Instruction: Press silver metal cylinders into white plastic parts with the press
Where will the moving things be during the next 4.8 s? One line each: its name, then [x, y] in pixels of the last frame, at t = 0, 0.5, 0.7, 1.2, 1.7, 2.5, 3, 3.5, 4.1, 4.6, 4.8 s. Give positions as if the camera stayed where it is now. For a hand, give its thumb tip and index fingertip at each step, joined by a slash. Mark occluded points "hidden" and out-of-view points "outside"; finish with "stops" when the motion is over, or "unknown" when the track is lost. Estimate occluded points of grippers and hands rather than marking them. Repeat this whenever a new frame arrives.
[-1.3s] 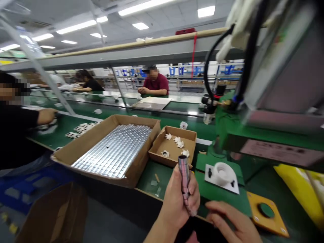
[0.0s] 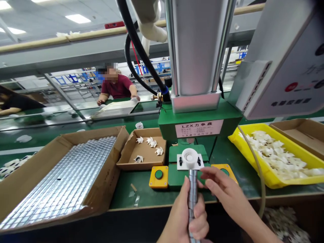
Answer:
stack of silver metal cylinders: [193, 205] [191, 204] [181, 200] [163, 190] [157, 169] [160, 186] [159, 183] [151, 179] [156, 180] [157, 179] [154, 178]
single silver metal cylinder: [193, 173] [198, 162] [197, 145] hidden hidden hidden hidden hidden hidden hidden hidden
white plastic part: hidden hidden hidden hidden hidden [263, 141] [190, 157] [187, 159] [190, 158] stops
left hand: [187, 178]/[200, 199] [186, 182]/[202, 196] [177, 179]/[192, 189] [159, 176]/[171, 178] [154, 157]/[161, 154] [156, 173]/[165, 173] [161, 175]/[164, 177] [157, 175]/[157, 175] [161, 182]/[157, 175] [161, 181]/[158, 176] [159, 177]/[157, 172]
right hand: [207, 184]/[200, 174] [191, 167]/[191, 162] [186, 147]/[190, 149] [208, 163]/[204, 156] [270, 148]/[267, 144] [261, 141]/[263, 139] [194, 159]/[186, 154] [190, 160]/[182, 157] [230, 185]/[226, 172] [226, 182]/[223, 173] [219, 179]/[216, 167]

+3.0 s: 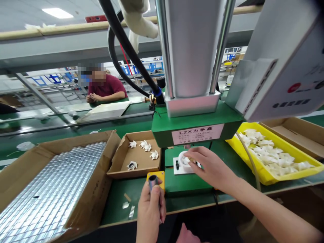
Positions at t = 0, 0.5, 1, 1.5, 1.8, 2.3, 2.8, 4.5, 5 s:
stack of silver metal cylinders: [155, 192] [146, 189] [152, 189] [153, 187] [150, 187] [167, 192] [180, 175] hidden hidden
left hand: [157, 184]/[161, 185] [152, 183]/[153, 183] [157, 190]/[153, 183] [158, 189]/[154, 183] [155, 185]/[153, 179] [169, 181]/[171, 177] [185, 164]/[181, 164] unknown
right hand: [192, 164]/[183, 158] [187, 165]/[179, 162] [228, 186]/[223, 173] [224, 183]/[221, 175] [218, 181]/[214, 169] [185, 152]/[182, 151] [282, 136]/[275, 136] [186, 150]/[182, 152] [211, 166]/[204, 156]

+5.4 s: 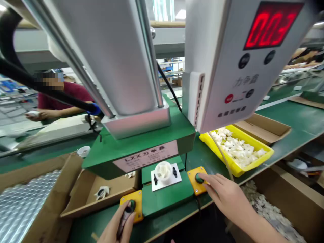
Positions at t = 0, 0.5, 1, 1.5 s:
stack of silver metal cylinders: hidden [129, 218] [120, 221] outside
white plastic part: hidden hidden [208, 182] [163, 199]
white plastic part: [164, 171] [164, 171] [164, 171] [148, 184]
right hand: [208, 185]/[200, 176] [202, 189]/[197, 182] [196, 185]/[191, 170] [139, 191]/[140, 183]

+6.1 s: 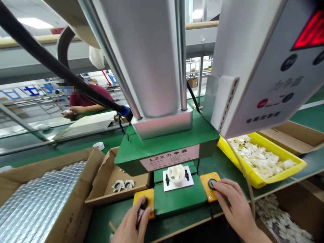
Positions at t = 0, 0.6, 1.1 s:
right hand: [218, 194]/[214, 185] [214, 189]/[211, 186] [215, 188]/[213, 185]

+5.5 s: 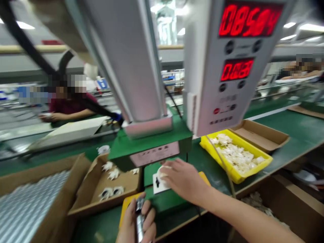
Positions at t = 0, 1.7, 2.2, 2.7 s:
right hand: [165, 179]/[163, 178] [199, 182]/[193, 179] [204, 189]/[197, 185] [199, 192]/[196, 187]

